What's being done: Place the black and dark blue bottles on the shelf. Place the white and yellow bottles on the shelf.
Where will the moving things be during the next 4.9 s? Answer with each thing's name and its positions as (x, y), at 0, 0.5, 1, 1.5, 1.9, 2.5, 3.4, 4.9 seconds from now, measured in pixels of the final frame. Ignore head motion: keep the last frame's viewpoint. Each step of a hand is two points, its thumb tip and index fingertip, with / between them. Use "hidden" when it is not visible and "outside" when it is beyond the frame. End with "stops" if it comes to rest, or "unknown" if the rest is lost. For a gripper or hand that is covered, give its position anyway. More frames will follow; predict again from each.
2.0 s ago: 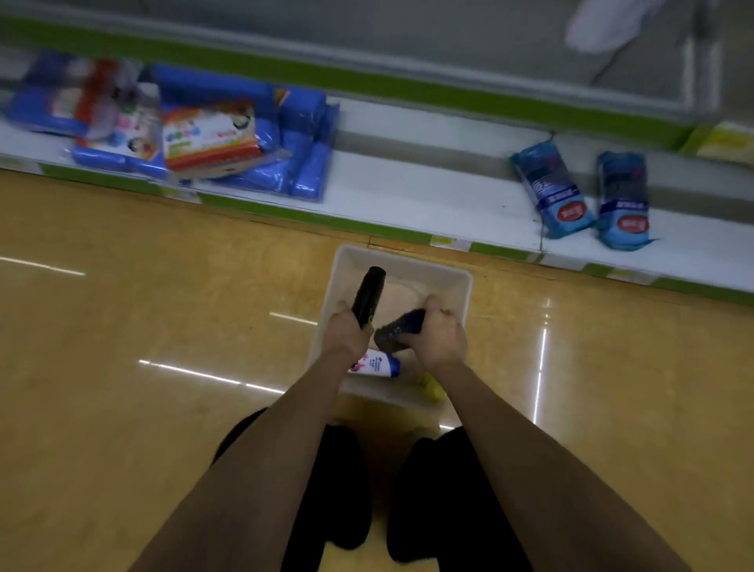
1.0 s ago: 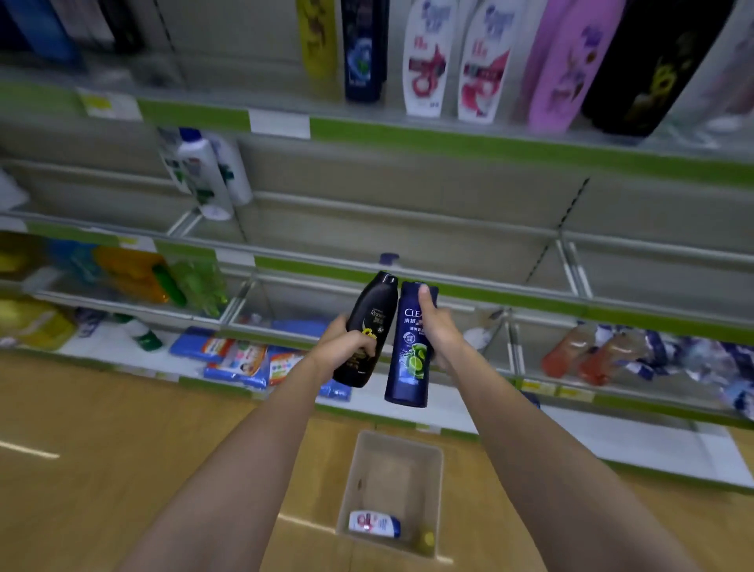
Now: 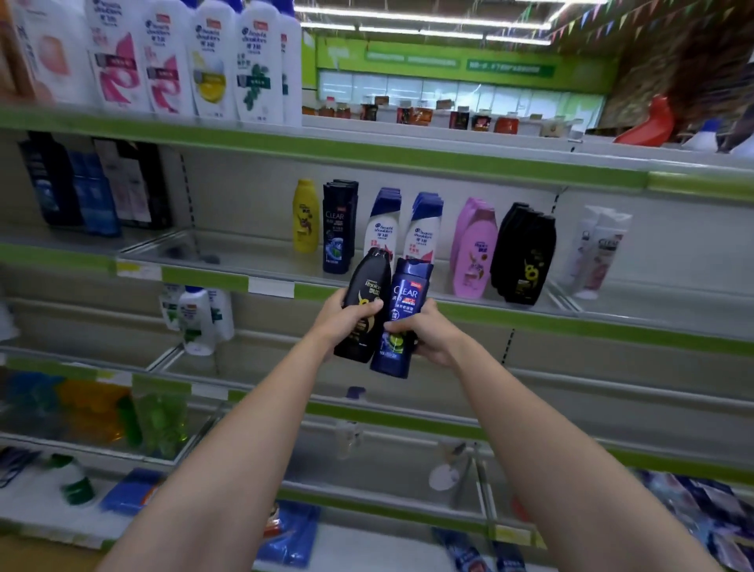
black shampoo bottle: (364, 304) (284, 257) (273, 238) (311, 254) (413, 304) (564, 283) (558, 252) (543, 262)
dark blue Clear shampoo bottle: (402, 318) (337, 247) (332, 234) stops
left hand: (383, 302)/(372, 291) (305, 255)/(290, 250) (300, 243)/(292, 237) (334, 259)/(324, 249) (421, 311)/(413, 296) (503, 294)/(506, 288) (529, 283)/(506, 260) (400, 500)/(392, 475)
right hand: (385, 333)/(401, 309) (322, 255)/(344, 234) (326, 246)/(348, 234) (341, 278)/(344, 272) (404, 327)/(400, 311) (537, 300)/(545, 286) (530, 269)/(549, 256) (434, 505)/(439, 469)

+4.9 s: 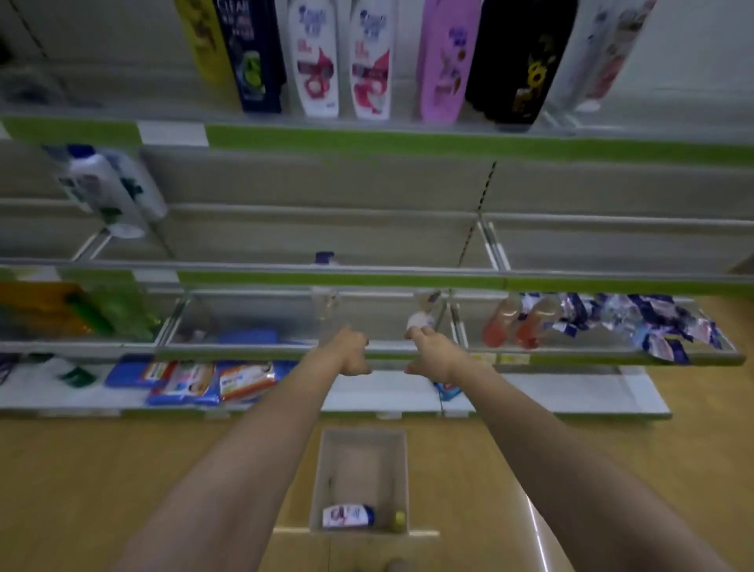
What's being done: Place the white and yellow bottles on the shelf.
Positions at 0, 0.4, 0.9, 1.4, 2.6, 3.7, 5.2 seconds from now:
white Head & Shoulders bottle: (348, 515) (348, 515) (348, 515) (349, 528) (350, 400) (316, 181) (133, 55)
yellow shampoo bottle: (399, 519) (399, 519) (399, 519) hidden (383, 398) (368, 166) (184, 42)
left hand: (371, 365)/(362, 344) (364, 459)/(355, 438) (351, 527)/(345, 511) (348, 531)/(345, 510) (371, 404)/(361, 403) (328, 174)/(324, 180) (129, 42)/(127, 44)
right hand: (404, 366)/(409, 333) (385, 451)/(390, 428) (393, 520)/(392, 510) (374, 495)/(370, 478) (378, 347)/(378, 361) (349, 148)/(371, 139) (182, 79)/(214, 69)

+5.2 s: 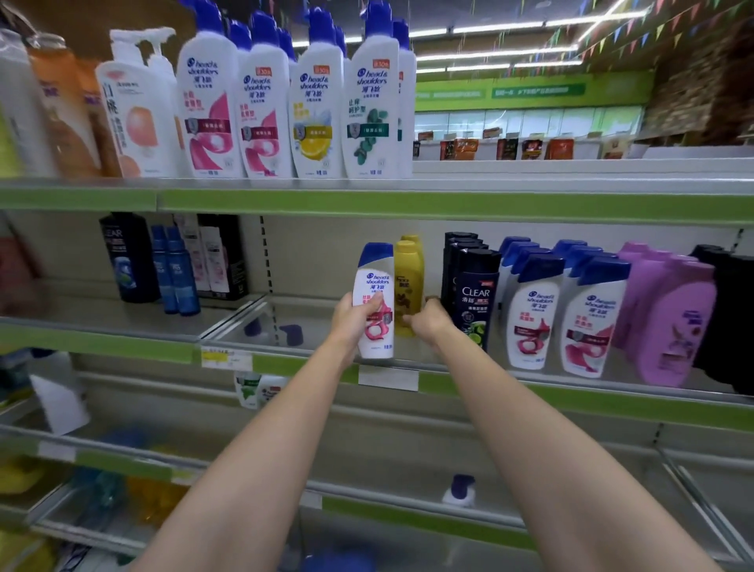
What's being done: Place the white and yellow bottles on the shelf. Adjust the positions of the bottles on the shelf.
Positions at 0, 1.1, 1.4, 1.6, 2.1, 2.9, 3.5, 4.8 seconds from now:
white Head & Shoulders bottle: (375, 301) (561, 314) (552, 309) (552, 310) (552, 315) stops
yellow shampoo bottle: (408, 287) (428, 294) (428, 294) (428, 294) (428, 294) (428, 294) (403, 286) (401, 284)
left hand: (382, 296)/(375, 296) (578, 324)/(553, 320) (566, 315)/(543, 305) (563, 313)/(539, 309) (560, 323)/(522, 311) (425, 339)/(421, 336) (397, 311)/(375, 290) (402, 294)/(404, 270)
right hand: (403, 316)/(423, 304) (575, 339)/(580, 315) (568, 326)/(575, 310) (575, 331)/(583, 322) (595, 357)/(578, 339) (460, 359)/(455, 345) (404, 316)/(420, 307) (385, 309)/(405, 292)

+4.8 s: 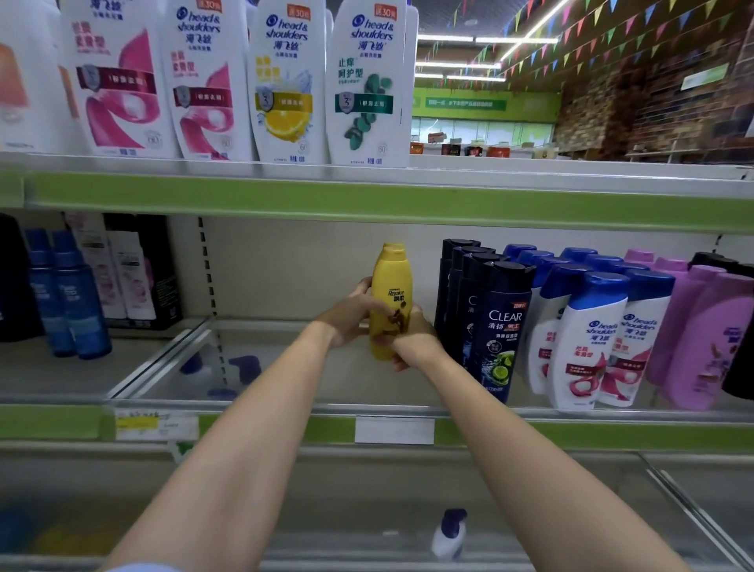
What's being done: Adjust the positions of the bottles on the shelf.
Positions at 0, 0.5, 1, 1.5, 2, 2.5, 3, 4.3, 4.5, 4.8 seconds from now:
dark blue Clear shampoo bottle: (501, 334) (501, 334) (501, 334) (501, 334) (496, 336) (480, 331) (474, 325) (469, 327) stops
row of dark blue Clear bottles: (462, 301) (462, 301) (462, 301) (462, 301) (462, 301) (462, 301) (484, 254) (479, 259) (481, 257) (475, 254)
left hand: (396, 317)/(392, 286) (381, 327)/(382, 305) (378, 323)/(377, 310) (403, 307)/(399, 290) (505, 360)/(443, 322) (491, 356)/(463, 325) (485, 348)/(460, 317) (492, 349)/(441, 302) (499, 340)/(453, 302) (481, 337)/(465, 311)
right hand: (371, 334)/(391, 311) (376, 342)/(390, 301) (385, 317)/(397, 300) (437, 331)/(439, 313) (500, 370)/(516, 356) (486, 363)/(496, 345) (476, 357)/(483, 343) (503, 320)/(477, 314) (493, 306)/(462, 314) (479, 300)/(457, 312)

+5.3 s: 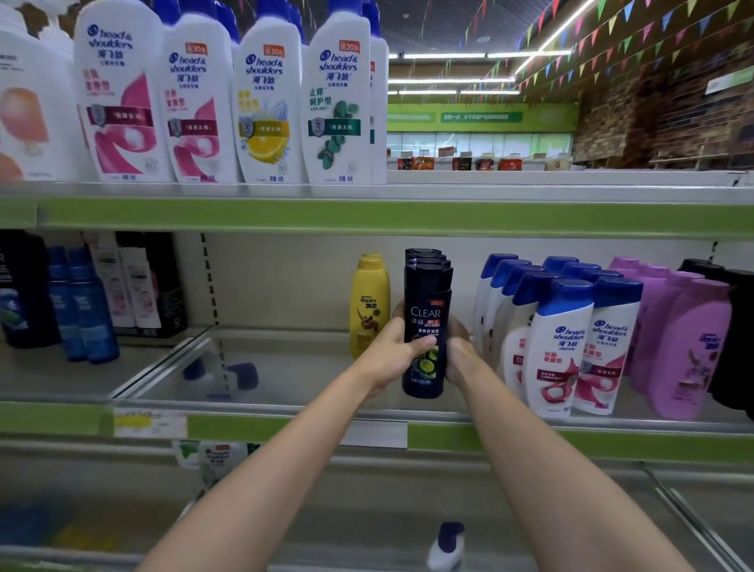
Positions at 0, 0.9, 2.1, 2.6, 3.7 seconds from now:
dark blue Clear shampoo bottle: (425, 333) (408, 329) stops
white Head & Shoulders bottle: (556, 349) (556, 349) (552, 348) (534, 341) (513, 342)
row of dark blue Clear bottles: (424, 264) (406, 261) (440, 275) stops
row of white Head & Shoulders bottles: (508, 318) (508, 318) (508, 318) (517, 288) (525, 288)
left hand: (433, 338)/(426, 313) (413, 340)/(396, 309) (565, 378)/(518, 341) (548, 372)/(516, 337) (524, 364)/(498, 327)
right hand: (431, 313)/(416, 324) (436, 311)/(411, 317) (559, 384)/(567, 372) (533, 389)/(539, 377) (543, 346)/(522, 351)

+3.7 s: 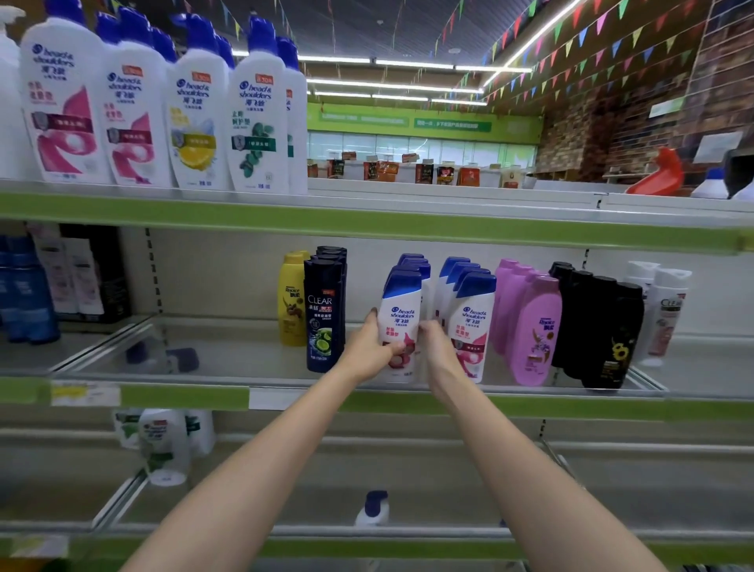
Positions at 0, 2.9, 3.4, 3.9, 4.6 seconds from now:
white Head & Shoulders bottle: (399, 326) (366, 327) stops
row of white Head & Shoulders bottles: (412, 283) (363, 281) (362, 277) (360, 276) (365, 271)
left hand: (402, 342)/(389, 314) (387, 357)/(376, 370) (382, 341)/(372, 364) (377, 341)/(366, 366) (427, 346)/(418, 334)

